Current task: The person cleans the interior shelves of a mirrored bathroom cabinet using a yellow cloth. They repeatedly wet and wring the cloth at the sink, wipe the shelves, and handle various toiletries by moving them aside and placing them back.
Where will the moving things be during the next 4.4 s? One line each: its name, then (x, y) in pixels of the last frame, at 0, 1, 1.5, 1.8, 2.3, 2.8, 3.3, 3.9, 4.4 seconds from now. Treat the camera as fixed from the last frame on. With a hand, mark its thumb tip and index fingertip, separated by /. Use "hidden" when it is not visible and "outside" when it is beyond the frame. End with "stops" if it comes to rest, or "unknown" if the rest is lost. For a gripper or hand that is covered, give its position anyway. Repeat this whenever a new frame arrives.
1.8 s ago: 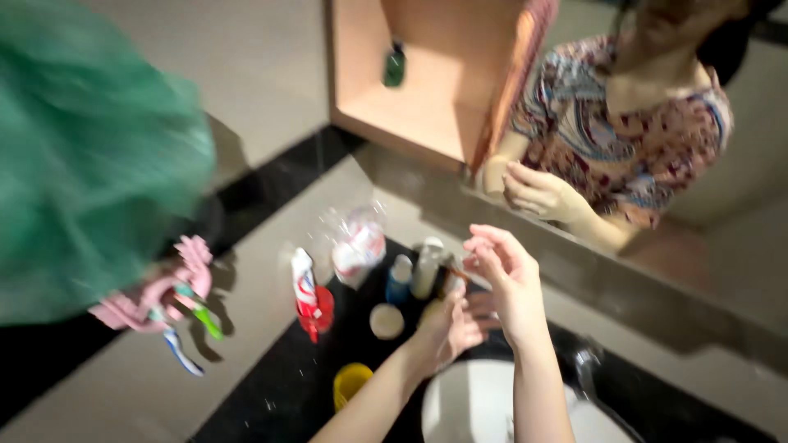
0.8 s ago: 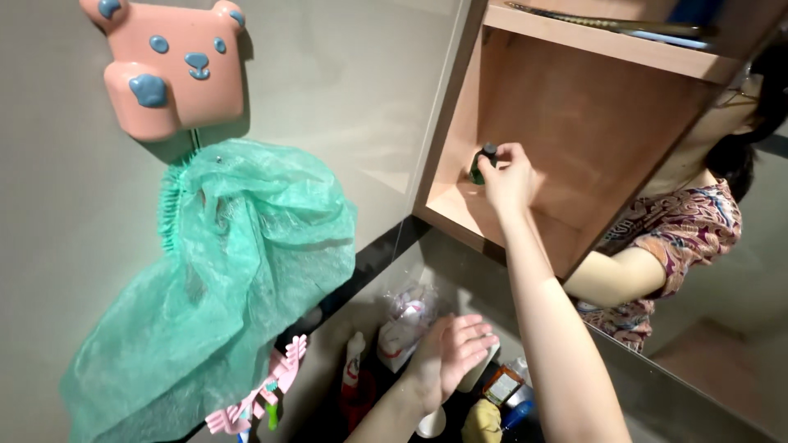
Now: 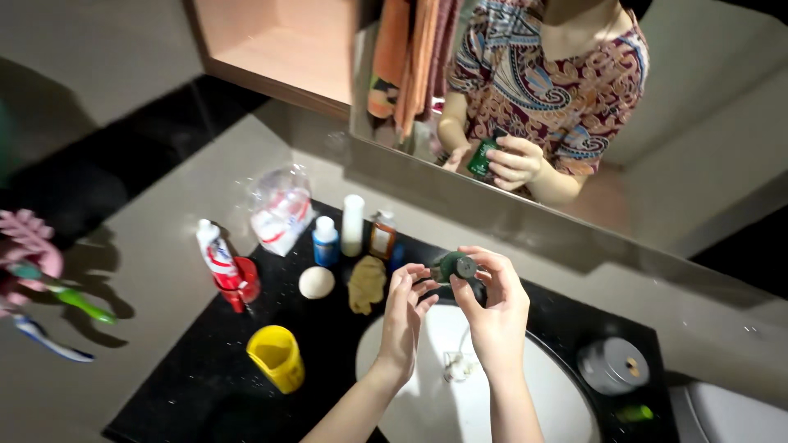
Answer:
small green bottle with black cap: (453, 269) (480, 330) (485, 323) (477, 322) (485, 326) (484, 318) (480, 325) (489, 327) (477, 326)
left hand: (405, 276)/(422, 269) (467, 320)/(474, 330) (469, 316)/(481, 323) (463, 314)/(474, 320) (472, 316)/(475, 321) (487, 325)/(480, 313) (475, 313)/(472, 315) (480, 315)/(482, 317) (463, 318)/(462, 325)
right hand: (454, 275)/(467, 258) (478, 331)/(482, 324) (480, 326)/(482, 319) (479, 323)/(475, 319) (495, 325)/(489, 324) (506, 328)/(492, 326) (491, 322)/(486, 327) (502, 324)/(492, 326) (488, 317)/(478, 319)

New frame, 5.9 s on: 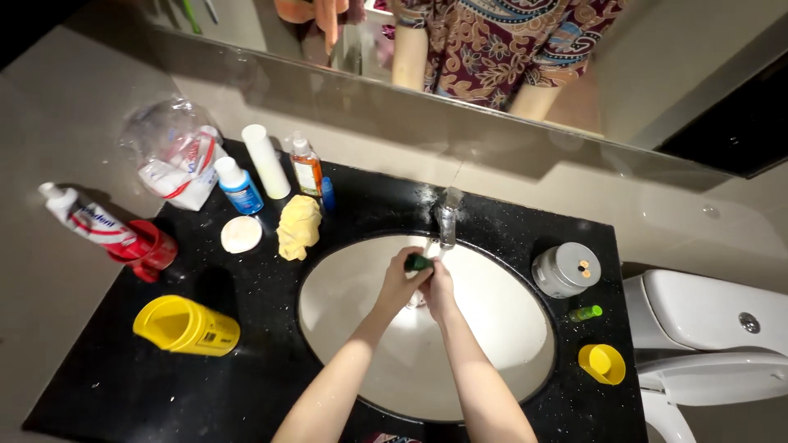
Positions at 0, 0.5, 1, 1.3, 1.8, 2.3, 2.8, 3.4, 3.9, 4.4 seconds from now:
small green bottle with black cap: (417, 262) (416, 257) (456, 251) (404, 283) (294, 231) (236, 261) hidden hidden hidden hidden
small clear labelled bottle with white cap: hidden hidden hidden hidden hidden hidden hidden (375, 297) (409, 260) (415, 260)
left hand: (425, 269)/(419, 252) (365, 243)/(399, 231) (399, 282)/(408, 287) (385, 306)/(377, 281) (279, 246)/(265, 230) (238, 276)/(232, 245) (221, 282)/(201, 239) (394, 297)/(389, 284) (428, 285)/(424, 267) (430, 286)/(425, 268)
right hand: (436, 262)/(425, 265) (443, 249)/(430, 244) (474, 239)/(453, 241) (400, 267)/(415, 262) (334, 214)/(334, 209) (318, 256)/(331, 221) (355, 251)/(367, 240) (416, 298)/(429, 286) (430, 272)/(429, 271) (434, 258)/(427, 267)

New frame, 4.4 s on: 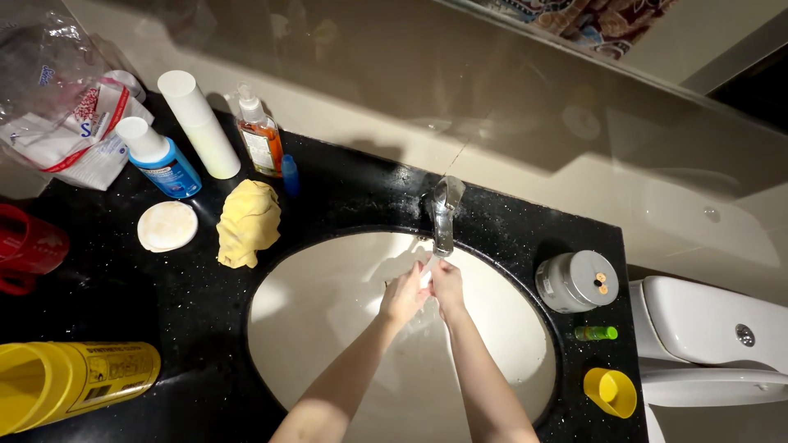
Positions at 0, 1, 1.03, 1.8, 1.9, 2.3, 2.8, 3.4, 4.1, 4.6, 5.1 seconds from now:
small clear labelled bottle with white cap: (426, 278) hidden hidden (364, 305) (350, 301) stops
small whitish bottle: hidden hidden hidden (404, 282) (404, 282) (418, 263) (422, 262) (404, 267) (414, 253) (415, 261) (400, 264)
left hand: (425, 289)/(420, 267) (409, 284)/(404, 277) (408, 285)/(402, 276) (381, 285)/(380, 294) (402, 288)/(392, 277) (413, 270)/(410, 257) (424, 272)/(412, 264) (393, 272)/(397, 255) (425, 268)/(415, 258) (431, 287)/(426, 269) (410, 275)/(400, 271)
right hand: (431, 256)/(422, 266) (416, 242)/(410, 253) (415, 241)/(410, 252) (423, 302)/(428, 294) (419, 292)/(424, 288) (419, 253)/(428, 256) (429, 255)/(424, 254) (405, 279)/(413, 267) (428, 245)/(426, 245) (428, 352)/(425, 355) (444, 247)/(438, 254)

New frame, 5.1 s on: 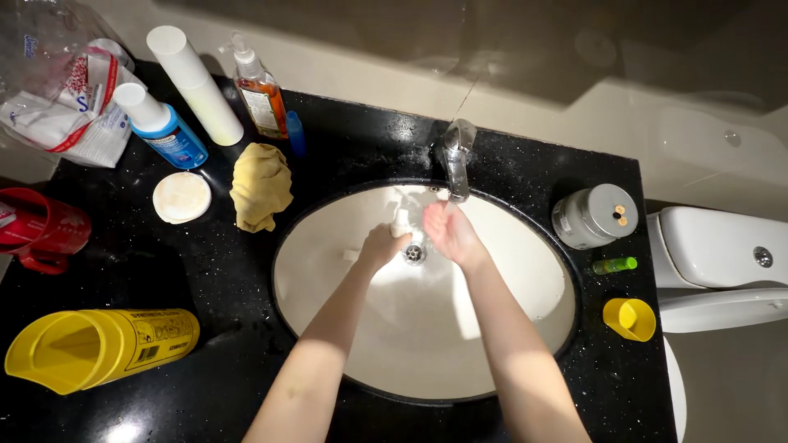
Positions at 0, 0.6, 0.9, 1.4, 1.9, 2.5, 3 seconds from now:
small whitish bottle: (401, 225) (427, 202) (389, 219) (434, 201) (449, 215) (401, 241) (438, 214)
left hand: (412, 234)/(403, 233) (447, 226)/(432, 220) (400, 231)/(388, 218) (441, 232)/(441, 206) (464, 229)/(447, 217) (405, 253)/(400, 236) (449, 221)/(439, 210)
right hand: (443, 203)/(437, 210) (469, 234)/(459, 239) (429, 188)/(424, 207) (510, 246)/(501, 246) (505, 260)/(492, 261) (409, 207)/(410, 215) (480, 192)/(475, 187)

